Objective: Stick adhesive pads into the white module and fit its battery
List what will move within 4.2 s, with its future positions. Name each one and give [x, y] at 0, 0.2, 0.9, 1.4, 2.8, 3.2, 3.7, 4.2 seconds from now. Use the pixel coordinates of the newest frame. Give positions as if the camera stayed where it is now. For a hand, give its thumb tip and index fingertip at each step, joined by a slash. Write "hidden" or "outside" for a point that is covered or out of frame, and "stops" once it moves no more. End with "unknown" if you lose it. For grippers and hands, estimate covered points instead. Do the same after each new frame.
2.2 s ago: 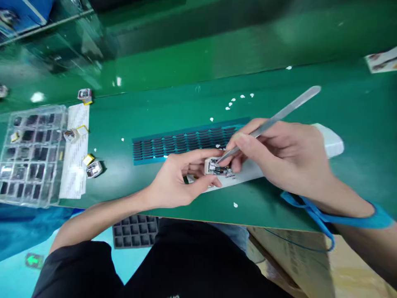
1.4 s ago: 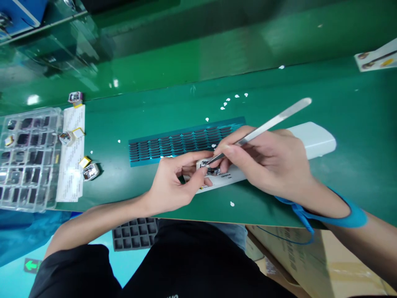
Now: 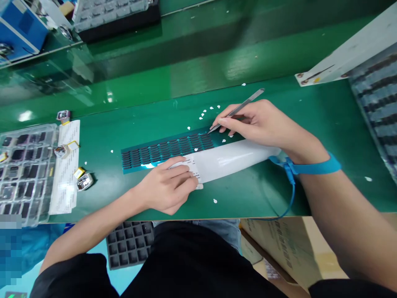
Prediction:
metal tweezers: [237, 110] [238, 111] [240, 114] [246, 121] [212, 188] [210, 190] [215, 183] [216, 176]
white module with yellow battery: [194, 175] [195, 174] [205, 177] [206, 166] [166, 145] [167, 146] [171, 142] [151, 121]
left hand: [188, 185]/[195, 186] [190, 181]/[197, 181] [198, 176]/[206, 173] [202, 161]/[210, 157] [173, 145]/[159, 155] [174, 144]/[161, 155] [177, 143]/[171, 138] [153, 127]/[151, 121]
right hand: [215, 123]/[216, 133] [216, 123]/[217, 134] [218, 128]/[226, 141] [218, 124]/[217, 123] [207, 170]/[179, 168] [202, 173]/[181, 170] [204, 168]/[178, 159] [204, 163]/[179, 154]

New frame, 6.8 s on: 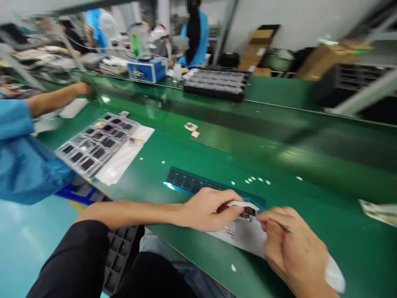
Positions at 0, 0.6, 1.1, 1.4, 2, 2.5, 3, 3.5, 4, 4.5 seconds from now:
metal tweezers: [276, 223] [255, 233] [243, 236] [243, 235] [266, 227] [260, 234] [275, 232] [254, 234] [254, 242] [265, 215]
white module with yellow battery: [243, 209] [240, 204] [237, 201] [237, 201] [238, 206] [240, 210] [241, 206] [241, 206] [238, 207] [242, 214]
left hand: [244, 211]/[241, 213] [241, 204]/[244, 207] [234, 203]/[243, 204] [231, 203]/[242, 203] [236, 205]/[242, 209] [244, 210]/[246, 211] [242, 205]/[241, 203] [240, 208]/[237, 202] [248, 216]/[235, 208] [243, 221]/[240, 215]
right hand: [269, 216]/[255, 224] [243, 211]/[243, 205] [246, 216]/[239, 208] [249, 216]/[240, 206] [253, 209]/[246, 206] [265, 219]/[246, 206] [269, 211]/[256, 197] [256, 218]/[246, 198] [252, 220]/[239, 200] [243, 209]/[239, 219]

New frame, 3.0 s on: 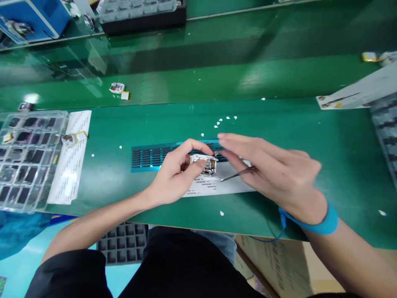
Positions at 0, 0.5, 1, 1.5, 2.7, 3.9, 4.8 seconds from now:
metal tweezers: [247, 171] [228, 183] [229, 193] [233, 160] [240, 143] [273, 135] [272, 136]
white module with yellow battery: [205, 165] [206, 165] [201, 170] [206, 176] [204, 174] [217, 168] [218, 168]
left hand: [209, 159]/[208, 157] [209, 162]/[205, 158] [218, 169]/[202, 168] [215, 175]/[209, 171] [211, 174]/[199, 171] [221, 178]/[229, 159] [225, 180]/[230, 161]
right hand: [238, 149]/[221, 143] [228, 163]/[210, 151] [224, 168]/[202, 157] [209, 166]/[212, 173] [220, 144]/[217, 165] [235, 141]/[236, 168] [231, 142]/[233, 167]

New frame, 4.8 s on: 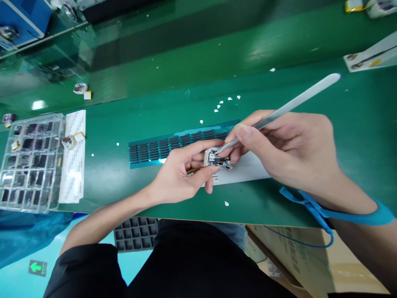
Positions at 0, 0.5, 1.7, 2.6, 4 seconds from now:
metal tweezers: [277, 113] [279, 118] [262, 109] [287, 113] [245, 185]
white module with yellow battery: [218, 158] [215, 159] [219, 158] [233, 167] [186, 135]
left hand: [226, 170]/[231, 148] [219, 161]/[227, 148] [216, 156]/[222, 153] [216, 157]/[233, 157] [193, 136]/[173, 144]
right hand: [228, 127]/[233, 156] [228, 133]/[228, 158] [233, 126]/[235, 135] [241, 115]/[225, 113] [224, 157]/[198, 156]

